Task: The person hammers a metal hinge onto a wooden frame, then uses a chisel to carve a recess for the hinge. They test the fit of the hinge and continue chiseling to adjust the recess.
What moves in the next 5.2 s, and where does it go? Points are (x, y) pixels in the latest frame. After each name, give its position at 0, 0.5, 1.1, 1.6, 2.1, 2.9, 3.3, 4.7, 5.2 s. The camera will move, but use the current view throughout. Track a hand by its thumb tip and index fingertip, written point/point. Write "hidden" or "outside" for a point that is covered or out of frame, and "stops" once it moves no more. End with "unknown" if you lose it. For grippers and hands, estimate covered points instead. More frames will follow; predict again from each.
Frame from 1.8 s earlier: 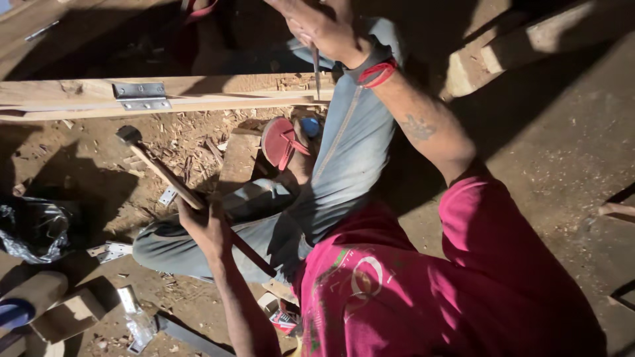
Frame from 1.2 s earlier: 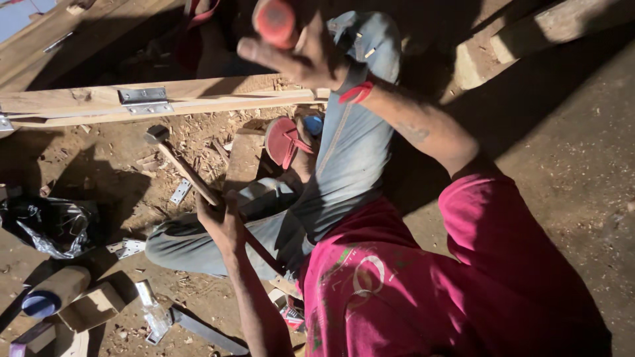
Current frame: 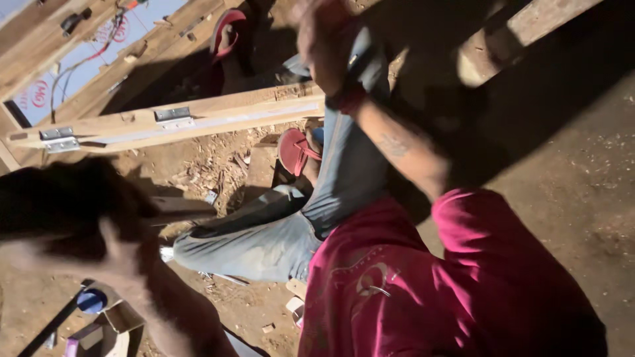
hammer with wooden handle: (55, 203) (115, 189) (135, 158) (154, 143) (183, 168) (219, 199) (279, 233) (263, 229) (258, 218)
chisel with orange handle: (319, 35) (301, 46) (300, 56) (292, 36) (298, 60) (270, 28) (304, 74) (383, 34) (369, 73)
left hand: (129, 179)/(101, 184) (177, 196)/(145, 179) (201, 180)/(177, 171) (221, 177)/(201, 168) (132, 241)/(80, 239) (251, 215)/(239, 208) (293, 226)/(289, 228) (278, 222)/(274, 223) (276, 209)/(269, 214)
right hand: (320, 18)/(312, 35) (271, 63)/(281, 58) (276, 74)/(284, 64) (258, 52)/(271, 41) (274, 75)/(285, 63) (247, 46)/(247, 22) (312, 101)/(297, 70) outside (423, 34)/(409, 50)

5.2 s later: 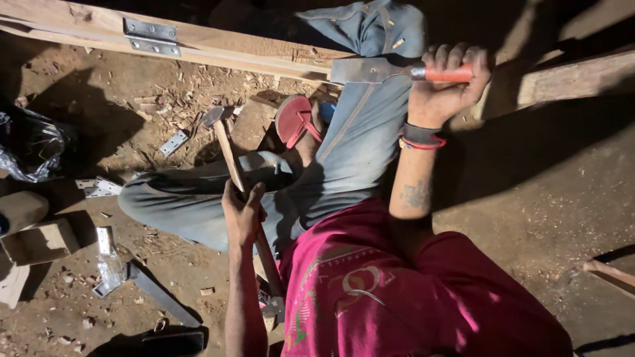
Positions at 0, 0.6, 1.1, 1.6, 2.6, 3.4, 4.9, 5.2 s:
hammer with wooden handle: (239, 186) (464, 97) (470, 86) (430, 70) (452, 82) (454, 70) (426, 84) (426, 57)
chisel with orange handle: (412, 72) (374, 67) (341, 63) (337, 64) (336, 70) (325, 65) (335, 80) (350, 83)
left hand: (262, 183)/(252, 185) (424, 83)/(486, 39) (471, 68)/(532, 41) (451, 72)/(496, 48) (478, 80)/(517, 61) (477, 87)/(509, 69) (475, 87)/(504, 69) (486, 116)/(525, 93)
right hand: (484, 54)/(462, 65) (445, 73)/(434, 90) (416, 62)/(410, 78) (404, 70)/(399, 85) (395, 78)/(387, 89) (387, 81)/(378, 90) (384, 85)/(373, 89) (387, 103)/(375, 104)

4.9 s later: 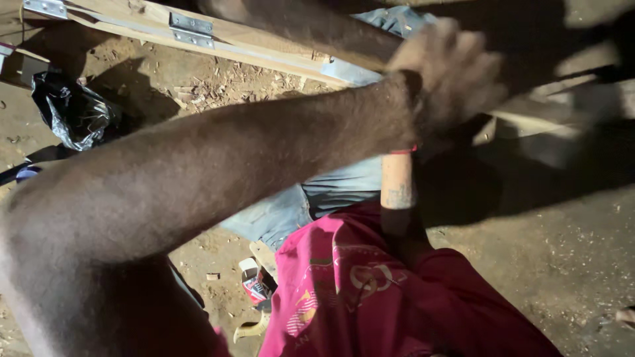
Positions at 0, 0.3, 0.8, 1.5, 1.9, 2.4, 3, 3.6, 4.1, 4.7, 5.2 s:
hammer with wooden handle: (446, 79) (449, 55) (482, 86) (434, 69) (422, 77) (448, 89) (347, 64) (229, 84) (261, 187) (261, 190) (253, 189)
chisel with orange handle: (359, 74) (374, 79) (364, 78) (350, 77) hidden hidden hidden outside (410, 25) (382, 42) hidden
left hand: (496, 84)/(525, 67) (506, 114)/(548, 93) (473, 113)/(519, 89) (456, 111)/(492, 97) (459, 121)/(489, 100) (483, 127)/(508, 101) (429, 118)/(435, 86) (230, 123)/(217, 104) (279, 188)/(270, 186) (278, 193)/(270, 189) (273, 197)/(259, 186)
right hand: (406, 82)/(395, 86) (407, 99)/(396, 101) (404, 86)/(391, 87) (404, 91)/(391, 89) (407, 96)/(391, 92) (407, 100)/(390, 95) (397, 77)/(380, 70) (478, 34)/outside (365, 78)/(373, 57) (376, 70)/(381, 55) (613, 50)/(600, 33)

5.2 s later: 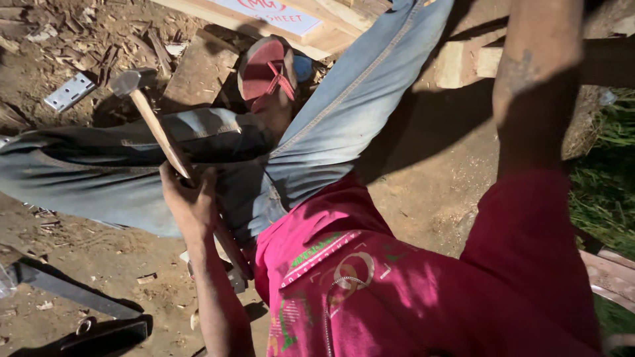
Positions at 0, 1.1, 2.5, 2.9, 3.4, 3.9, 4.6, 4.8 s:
hammer with wooden handle: (179, 164) (174, 161) (499, 24) (481, 5) outside (469, 15) (456, 10) (449, 2)
chisel with orange handle: hidden outside (340, 5) (338, 5) (333, 12) (336, 1) (352, 8) (354, 13)
left hand: (211, 171)/(186, 158) (206, 165)/(181, 153) (497, 53)/(508, 42) (487, 58)/(499, 47) (500, 68)/(515, 59) (504, 61)/(522, 52) (493, 59)/(515, 48) (485, 66)/(505, 57)
right hand: (603, 27)/(591, 3) (535, 40)/(520, 19) (444, 39)/(429, 47) (424, 40)/(411, 48) (416, 37)/(404, 45) (417, 31)/(403, 39) (427, 21)/(413, 29) (421, 24)/(408, 32)

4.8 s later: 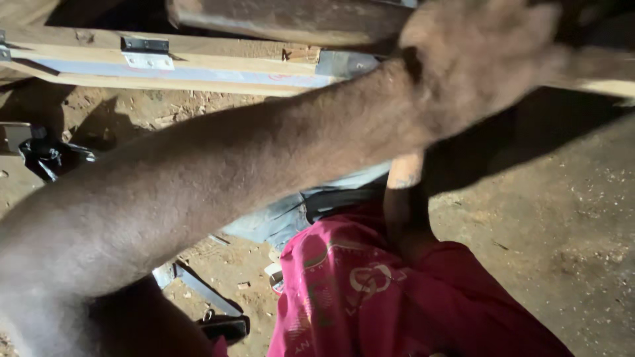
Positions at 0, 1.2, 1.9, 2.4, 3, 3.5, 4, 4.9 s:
hammer with wooden handle: (417, 35) (408, 35) (403, 28) (419, 38) (373, 40) (422, 48) (354, 40) (219, 84)
chisel with orange handle: (357, 64) (350, 60) (345, 59) (343, 58) (342, 59) (345, 64) (332, 61) (461, 1)
left hand: (478, 78)/(502, 62) (471, 70)/(507, 47) (470, 76)/(507, 53) (463, 74)/(506, 47) (449, 73)/(494, 45) (447, 73)/(498, 41) (413, 86)/(480, 47) (215, 115)/(199, 97)
right hand: (424, 53)/(415, 63) (415, 55)/(408, 63) (409, 63)/(402, 69) (405, 53)/(399, 59) (404, 52)/(397, 57) (404, 49)/(398, 53) (400, 44)/(395, 47) outside

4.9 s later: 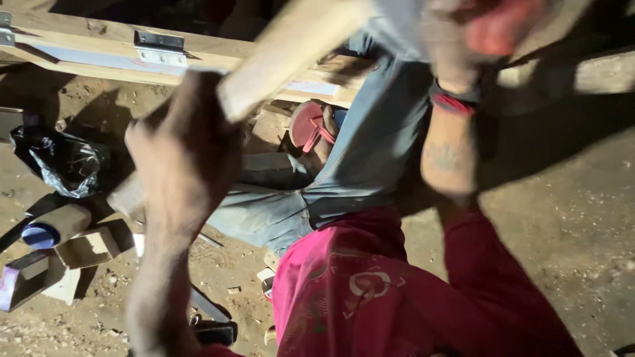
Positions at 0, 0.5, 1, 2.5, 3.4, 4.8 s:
hammer with wooden handle: (243, 89) (231, 223) (237, 232) (149, 141) (165, 141) (228, 228)
chisel with orange handle: (471, 30) (324, 9) (165, 26) (210, 53) (216, 56) hidden
left hand: (236, 118)/(224, 101) (247, 215)/(239, 216) (251, 218)/(244, 217) (194, 149)/(183, 139) (208, 159)/(196, 148) (255, 226)/(246, 228)
right hand: (432, 0)/outside (327, 38)/(326, 29) (207, 49)/(208, 31) (227, 71)/(211, 59) (234, 75)/(225, 68) unknown

